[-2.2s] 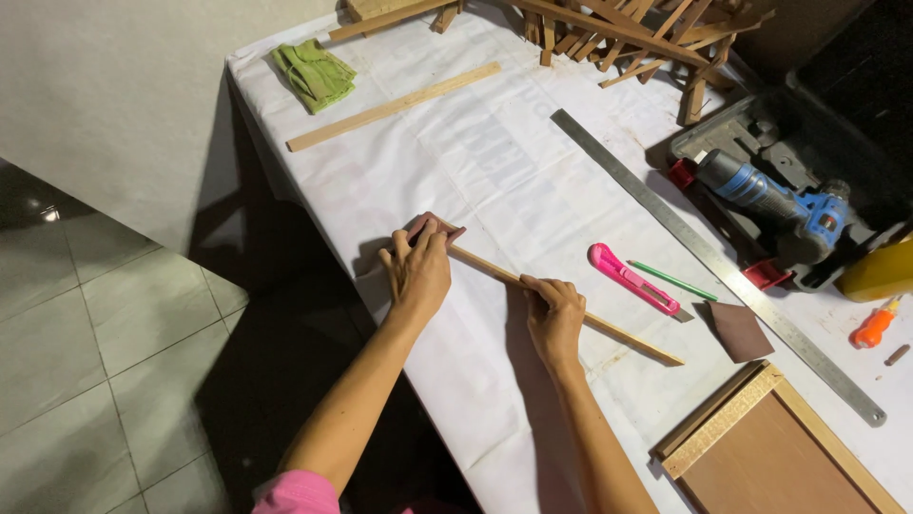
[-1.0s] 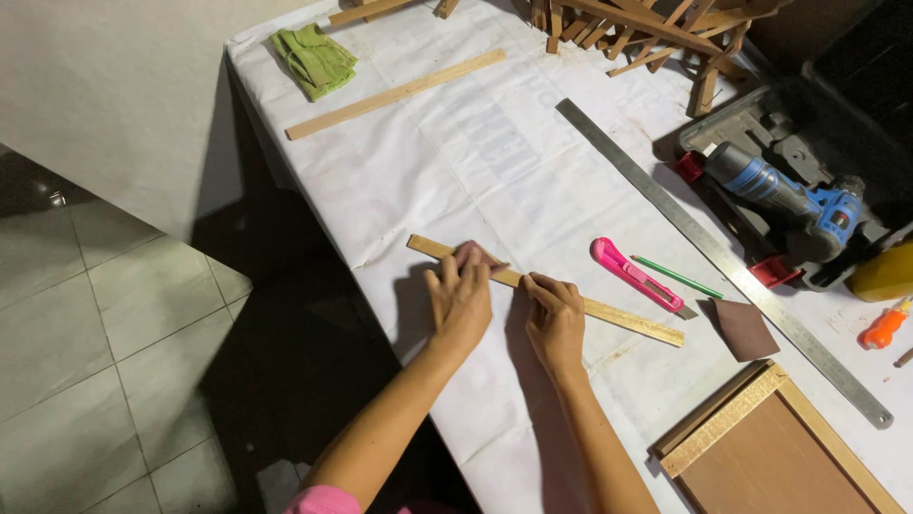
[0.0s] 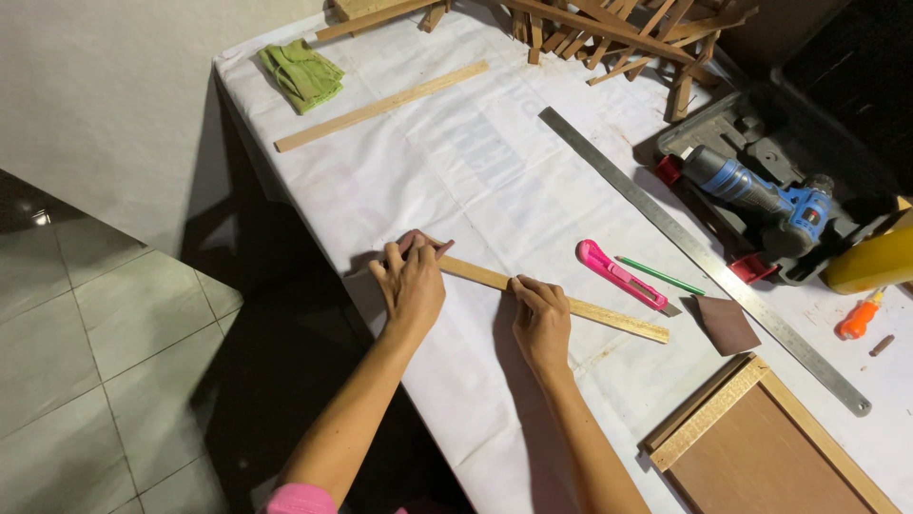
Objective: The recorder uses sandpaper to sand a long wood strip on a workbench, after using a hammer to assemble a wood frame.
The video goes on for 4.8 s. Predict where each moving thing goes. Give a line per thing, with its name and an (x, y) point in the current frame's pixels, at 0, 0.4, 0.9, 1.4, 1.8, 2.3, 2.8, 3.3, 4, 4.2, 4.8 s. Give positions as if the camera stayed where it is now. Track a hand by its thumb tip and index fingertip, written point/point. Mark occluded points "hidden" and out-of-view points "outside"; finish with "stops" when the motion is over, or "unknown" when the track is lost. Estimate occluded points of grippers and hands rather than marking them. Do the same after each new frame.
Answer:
long light wood strip: (538, 293) (530, 291) (526, 288) (521, 280) (514, 278) (446, 287) (415, 292) (411, 281) (397, 289) (401, 285) (396, 291)
folded brown sandpaper: (424, 248) (450, 257) (454, 248) (544, 272) (534, 281) (472, 270) (433, 275) (477, 241) (448, 255) (499, 224) (489, 230)
left hand: (430, 270)/(431, 260) (454, 282)/(455, 270) (458, 263)/(453, 244) (528, 269)/(528, 268) (496, 279)/(505, 258) (443, 295)/(439, 287) (418, 301)/(411, 295) (411, 291)/(414, 275) (406, 288)/(412, 288) (415, 285)/(420, 272) (419, 284)/(428, 271)
right hand: (523, 296)/(513, 278) (522, 297)/(512, 278) (515, 291)/(510, 277) (531, 297)/(579, 255) (530, 305)/(566, 262) (478, 305)/(475, 254) (423, 303)/(429, 257) (472, 267)/(475, 228) (438, 288)/(441, 249) (489, 250)/(489, 221) (480, 258)/(481, 224)

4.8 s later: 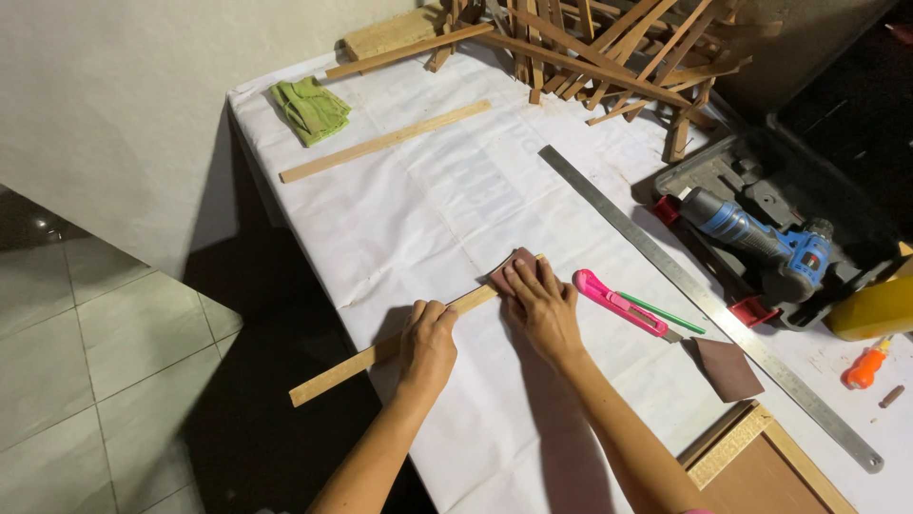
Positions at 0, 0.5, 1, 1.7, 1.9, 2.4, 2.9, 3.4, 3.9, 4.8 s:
long light wood strip: (422, 328) (423, 325) (426, 325) (428, 327) (426, 326) (427, 327) (428, 323) (428, 324) (446, 328) (453, 330)
folded brown sandpaper: (515, 273) (477, 298) (497, 286) (497, 290) (488, 294) (482, 300) (542, 265) (530, 270) (507, 301) (499, 307)
left hand: (445, 322)/(455, 311) (441, 323)/(454, 314) (448, 319)/(457, 311) (448, 322)/(457, 313) (448, 322)/(458, 315) (451, 321)/(461, 313) (451, 321)/(459, 310) (448, 320)/(458, 310) (476, 322)/(483, 319) (475, 328)/(484, 324)
right hand: (505, 300)/(507, 267) (474, 333)/(471, 297) (492, 314)/(490, 282) (494, 317)/(488, 287) (487, 322)/(482, 293) (482, 328)/(477, 295) (534, 287)/(534, 263) (526, 291)/(524, 267) (509, 331)/(502, 297) (498, 337)/(492, 308)

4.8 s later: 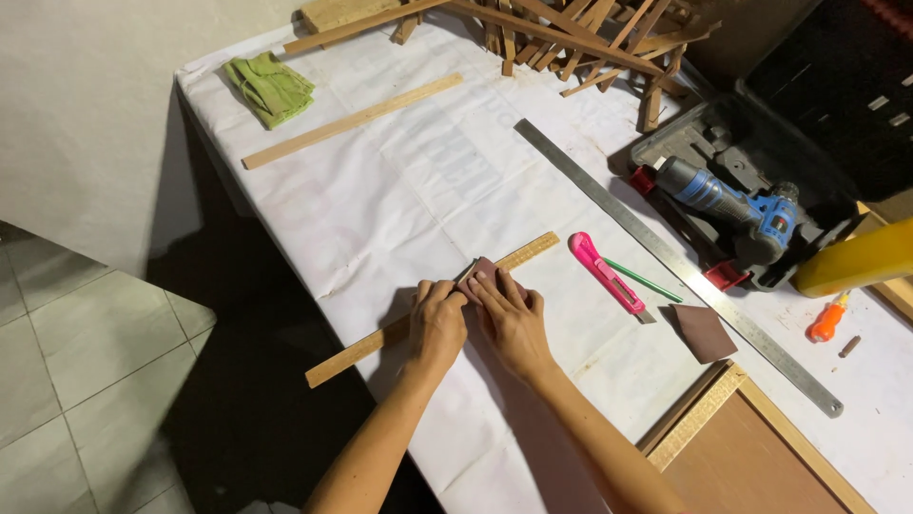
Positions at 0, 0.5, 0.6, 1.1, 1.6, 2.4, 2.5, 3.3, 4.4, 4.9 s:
folded brown sandpaper: (481, 281) (539, 243) (507, 263) (540, 240) (492, 276) (502, 270) (523, 255) (524, 253) (524, 253) (488, 275)
right hand: (481, 311)/(474, 282) (532, 263)/(531, 241) (506, 291)/(500, 262) (537, 259)/(533, 237) (490, 303)/(485, 275) (501, 298)/(496, 273) (519, 281)/(515, 257) (524, 275)/(520, 251) (523, 282)/(519, 253) (485, 309)/(478, 276)

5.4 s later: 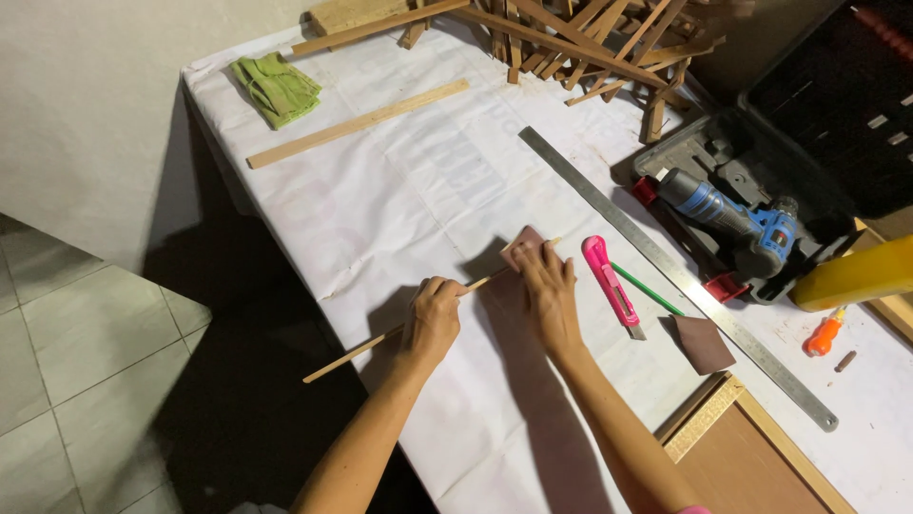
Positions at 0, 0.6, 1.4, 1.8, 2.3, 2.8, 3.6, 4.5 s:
folded brown sandpaper: (525, 250) (553, 238) (554, 241) (495, 283) (553, 255) (530, 267) (542, 266) (565, 252)
right hand: (530, 282)/(519, 250) (555, 259)/(546, 238) (558, 262)/(551, 238) (499, 318)/(481, 275) (552, 274)/(540, 244) (526, 292)/(516, 261) (542, 289)/(530, 256) (567, 274)/(552, 239)

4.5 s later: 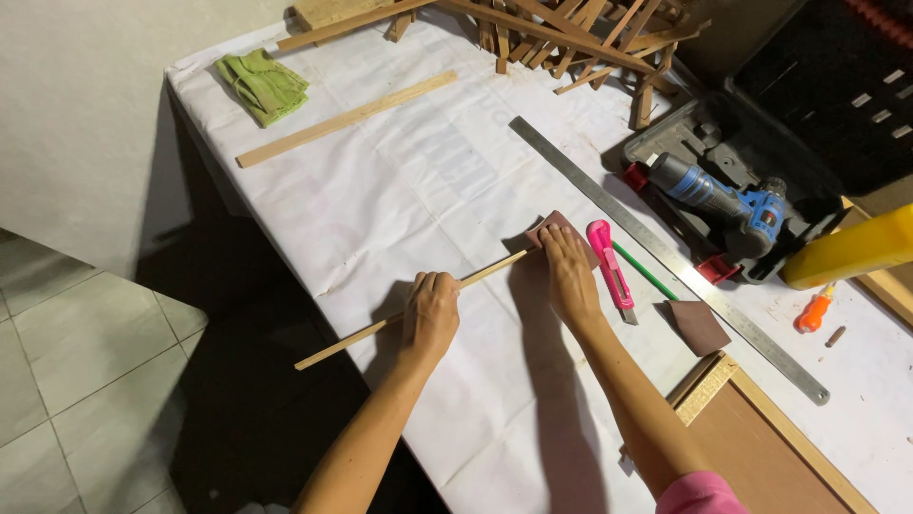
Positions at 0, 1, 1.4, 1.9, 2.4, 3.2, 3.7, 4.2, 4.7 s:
long light wood strip: (431, 300) (433, 302) (435, 301) (481, 275) (502, 278) (515, 286) stops
folded brown sandpaper: (559, 241) (494, 279) (543, 264) (533, 280) (484, 252) (452, 240) (421, 228) (421, 229) (479, 260)
left hand: (454, 291)/(453, 289) (455, 296)/(460, 298) (451, 301)/(461, 294) (481, 280)/(494, 283) (497, 270)/(464, 235) (463, 262)/(452, 231) (431, 248)/(426, 228) (429, 249)/(428, 226) (487, 285)/(486, 268)
right hand: (561, 262)/(546, 229) (497, 303)/(482, 269) (542, 282)/(529, 253) (535, 284)/(540, 265) (512, 286)/(511, 250) (503, 286)/(495, 266) (503, 283)/(498, 268) stops

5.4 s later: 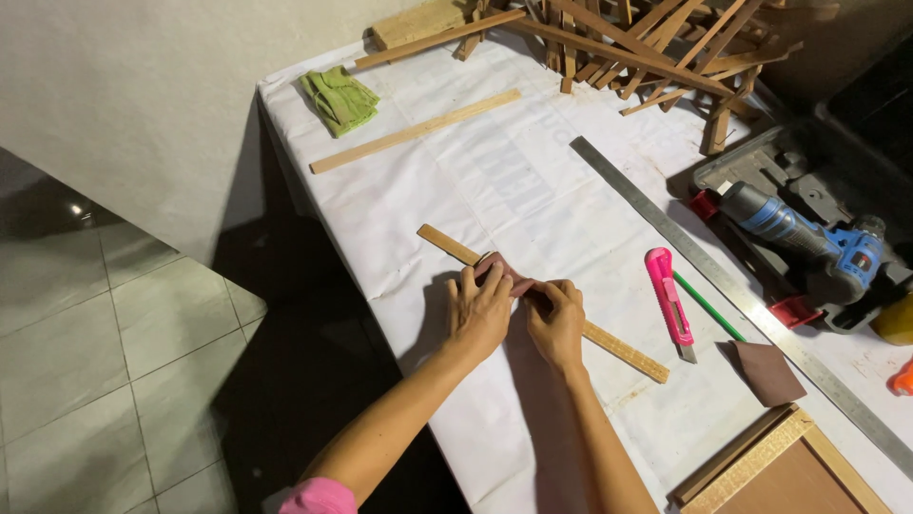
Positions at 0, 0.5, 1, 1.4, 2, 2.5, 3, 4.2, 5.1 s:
folded brown sandpaper: (502, 276) (449, 242) (442, 234) (504, 275) (498, 263) (433, 236) (448, 242) (505, 278) (444, 246)
left hand: (509, 299)/(507, 279) (459, 262)/(456, 247) (448, 252)/(447, 238) (508, 300)/(507, 281) (506, 288)/(504, 265) (445, 258)/(443, 242) (457, 262)/(456, 243) (513, 298)/(509, 281) (451, 264)/(452, 254)

